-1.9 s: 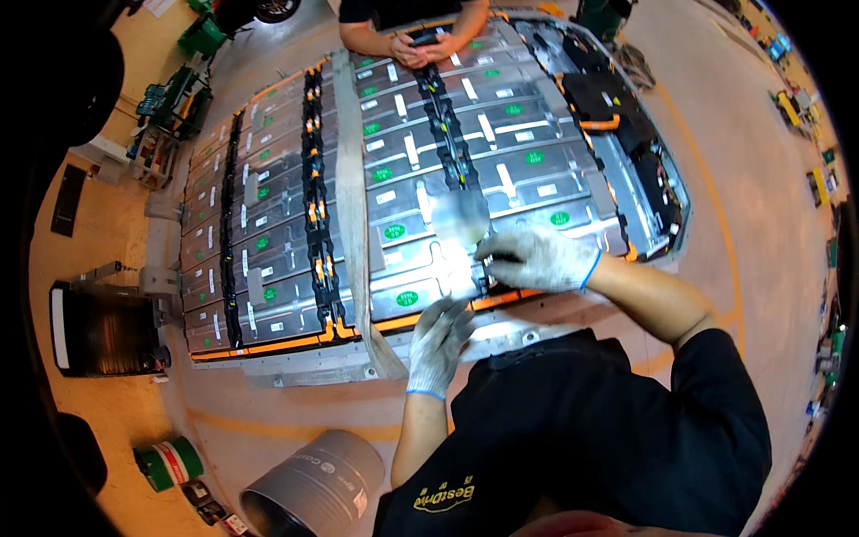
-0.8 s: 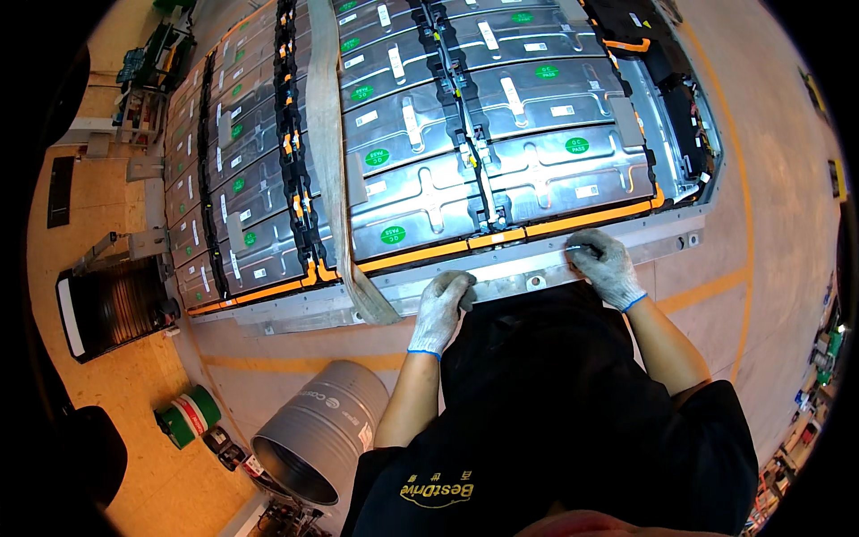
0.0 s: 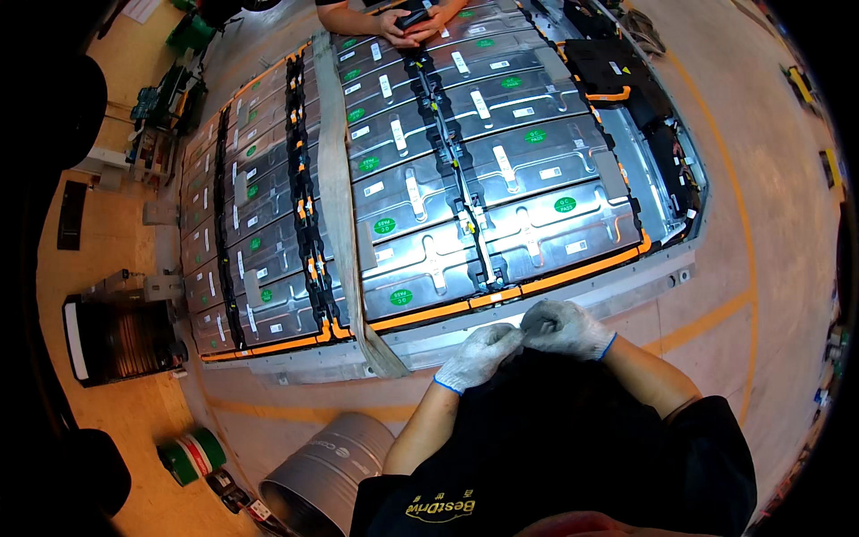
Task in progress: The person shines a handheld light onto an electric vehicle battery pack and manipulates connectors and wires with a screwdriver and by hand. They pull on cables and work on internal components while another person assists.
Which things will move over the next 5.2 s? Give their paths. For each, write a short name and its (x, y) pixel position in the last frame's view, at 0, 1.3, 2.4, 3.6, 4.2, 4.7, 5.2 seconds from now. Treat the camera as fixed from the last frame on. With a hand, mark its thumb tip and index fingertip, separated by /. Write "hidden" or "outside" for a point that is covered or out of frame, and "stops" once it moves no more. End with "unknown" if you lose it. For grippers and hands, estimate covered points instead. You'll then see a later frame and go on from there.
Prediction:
left hand: (520, 336)/(519, 345) (629, 306)/(626, 308) (752, 152)/(750, 162) (650, 53)/(641, 54) (646, 53)/(640, 57) (646, 53)/(642, 56) (639, 33)/(634, 36)
right hand: (527, 340)/(527, 326) (713, 318)/(711, 316) (752, 156)/(750, 149) outside (586, 1)/(578, 5) outside/(563, 2) outside/(545, 1)

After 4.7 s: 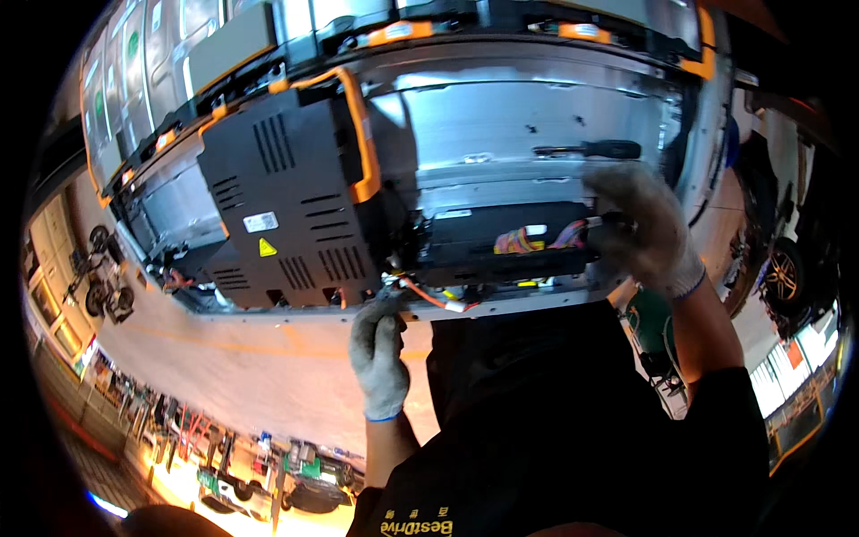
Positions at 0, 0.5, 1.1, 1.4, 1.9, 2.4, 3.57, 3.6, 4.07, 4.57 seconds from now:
black-handled socket screwdriver: (591, 149) (588, 159) (594, 306) (681, 205) (664, 227) (644, 244) (528, 321) (537, 330) (537, 360) (557, 359)
left hand: (391, 319)/(392, 306) (410, 338)/(415, 320) (452, 293)/(462, 280) (495, 118)/(470, 102) (517, 137)/(512, 115) (529, 154)/(517, 134) (483, 340)/(505, 313) (483, 342)/(504, 314) (507, 324)/(507, 318) (514, 329)/(517, 333)
right hand: (593, 230)/(588, 184) (615, 170)/(617, 150) (633, 321)/(621, 296) (684, 240)/(684, 204) (668, 256)/(669, 227) (648, 274)/(646, 240) (524, 349)/(536, 317) (528, 353)/(542, 322) (541, 379)/(546, 359) (561, 381)/(565, 352)

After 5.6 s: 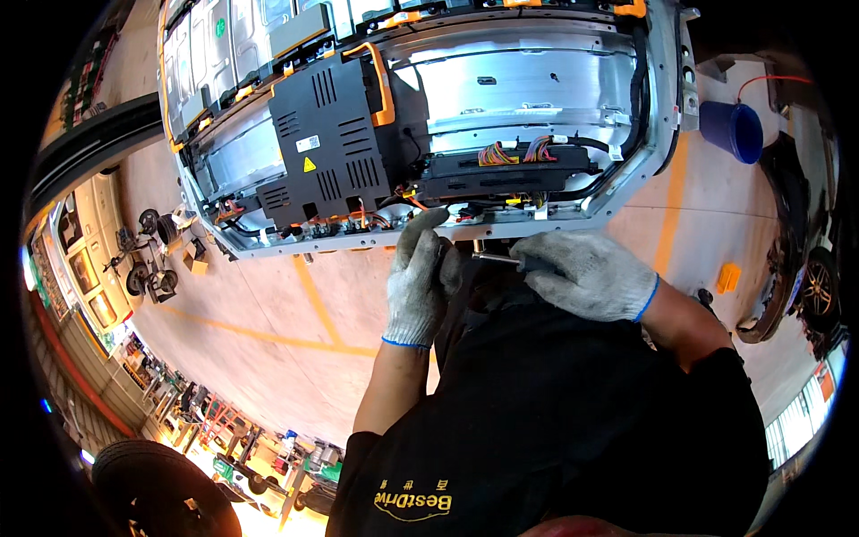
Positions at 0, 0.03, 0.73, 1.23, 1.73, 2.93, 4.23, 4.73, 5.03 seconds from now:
black-handled socket screwdriver: (521, 263) (517, 264) (482, 274) (407, 285) hidden hidden (427, 265) (401, 261) (408, 244)
orange cable with white connector: (424, 207) (424, 207) (424, 207) (424, 207) (437, 239) (434, 224) (438, 213) stops
black wire with yellow tip: (513, 201) (513, 201) (513, 201) (510, 204) (496, 235) (434, 231) stops
left hand: (426, 228)/(439, 231) (425, 228)/(439, 231) (458, 251)/(462, 256) (404, 238)/(417, 236) (430, 240)/(433, 227) (428, 233)/(436, 219) (378, 215)/(392, 196) (356, 210)/(359, 192) (351, 188)/(355, 169)
right hand: (536, 279)/(524, 247) (533, 281)/(520, 249) (497, 304)/(482, 262) (528, 214)/(528, 199) (519, 242)/(519, 231) (453, 231)/(452, 212) (442, 308)/(452, 263) (412, 305)/(424, 266) (414, 287)/(428, 247)

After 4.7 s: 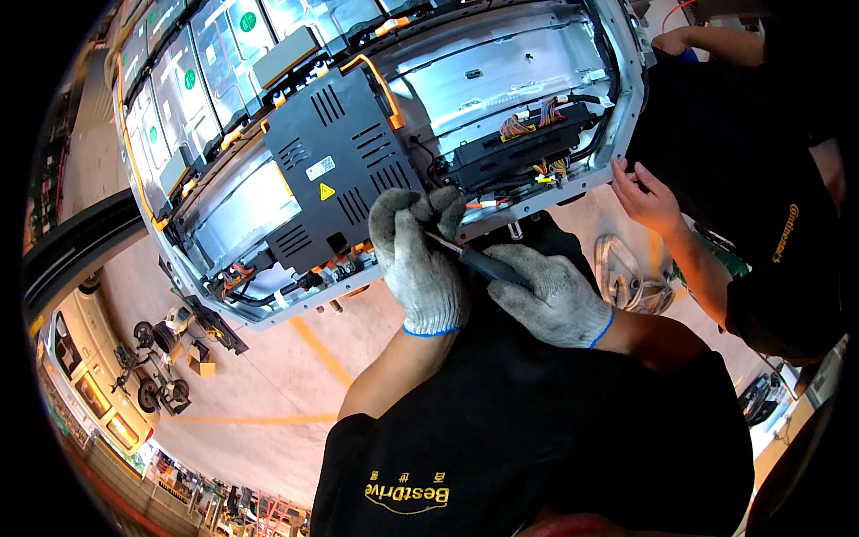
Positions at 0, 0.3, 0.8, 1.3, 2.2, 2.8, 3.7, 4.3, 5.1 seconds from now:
black-handled socket screwdriver: (463, 252) (465, 233) (542, 184) (520, 259) (517, 270) (517, 259) hidden hidden hidden
left hand: (402, 211)/(399, 194) (394, 187)/(392, 168) (411, 236)/(410, 205) (421, 241)/(429, 215) (468, 226)/(471, 190) (470, 231)/(470, 189) (461, 238)/(448, 201) (481, 231)/(436, 188) (475, 214)/(448, 175)
right hand: (492, 291)/(487, 251) (487, 273)/(484, 231) (577, 214)/(565, 181) (567, 274)/(559, 249) (522, 295)/(488, 231) (513, 284)/(475, 229) (472, 165)/(470, 168) (468, 160)/(473, 166) (461, 169)/(470, 170)

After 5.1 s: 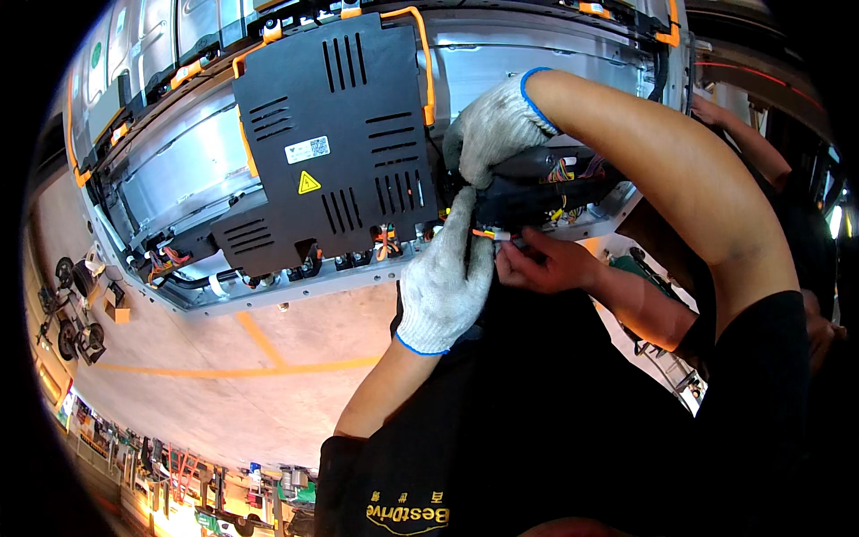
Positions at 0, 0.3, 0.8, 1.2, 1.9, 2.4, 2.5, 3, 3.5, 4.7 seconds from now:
black-handled socket screwdriver: hidden hidden (499, 190) (497, 198) (469, 186) (464, 185) (465, 184) (464, 188) hidden hidden
left hand: (480, 242)/(460, 189) (476, 238)/(454, 192) (497, 215)/(470, 182) (489, 213)/(472, 181) (471, 253)/(476, 245) (465, 265)/(471, 250) (468, 270)/(476, 252) (458, 285)/(469, 267) (516, 187)/(475, 165) (486, 167)/(459, 137)
right hand: (478, 187)/(478, 183) (480, 190)/(488, 175) (471, 181)/(478, 175) (510, 242)/(494, 217) (480, 264)/(485, 205) (485, 259)/(477, 209) (487, 242)/(485, 195) (477, 250)/(483, 203) (542, 240)/(540, 191) (549, 348)/(559, 324)

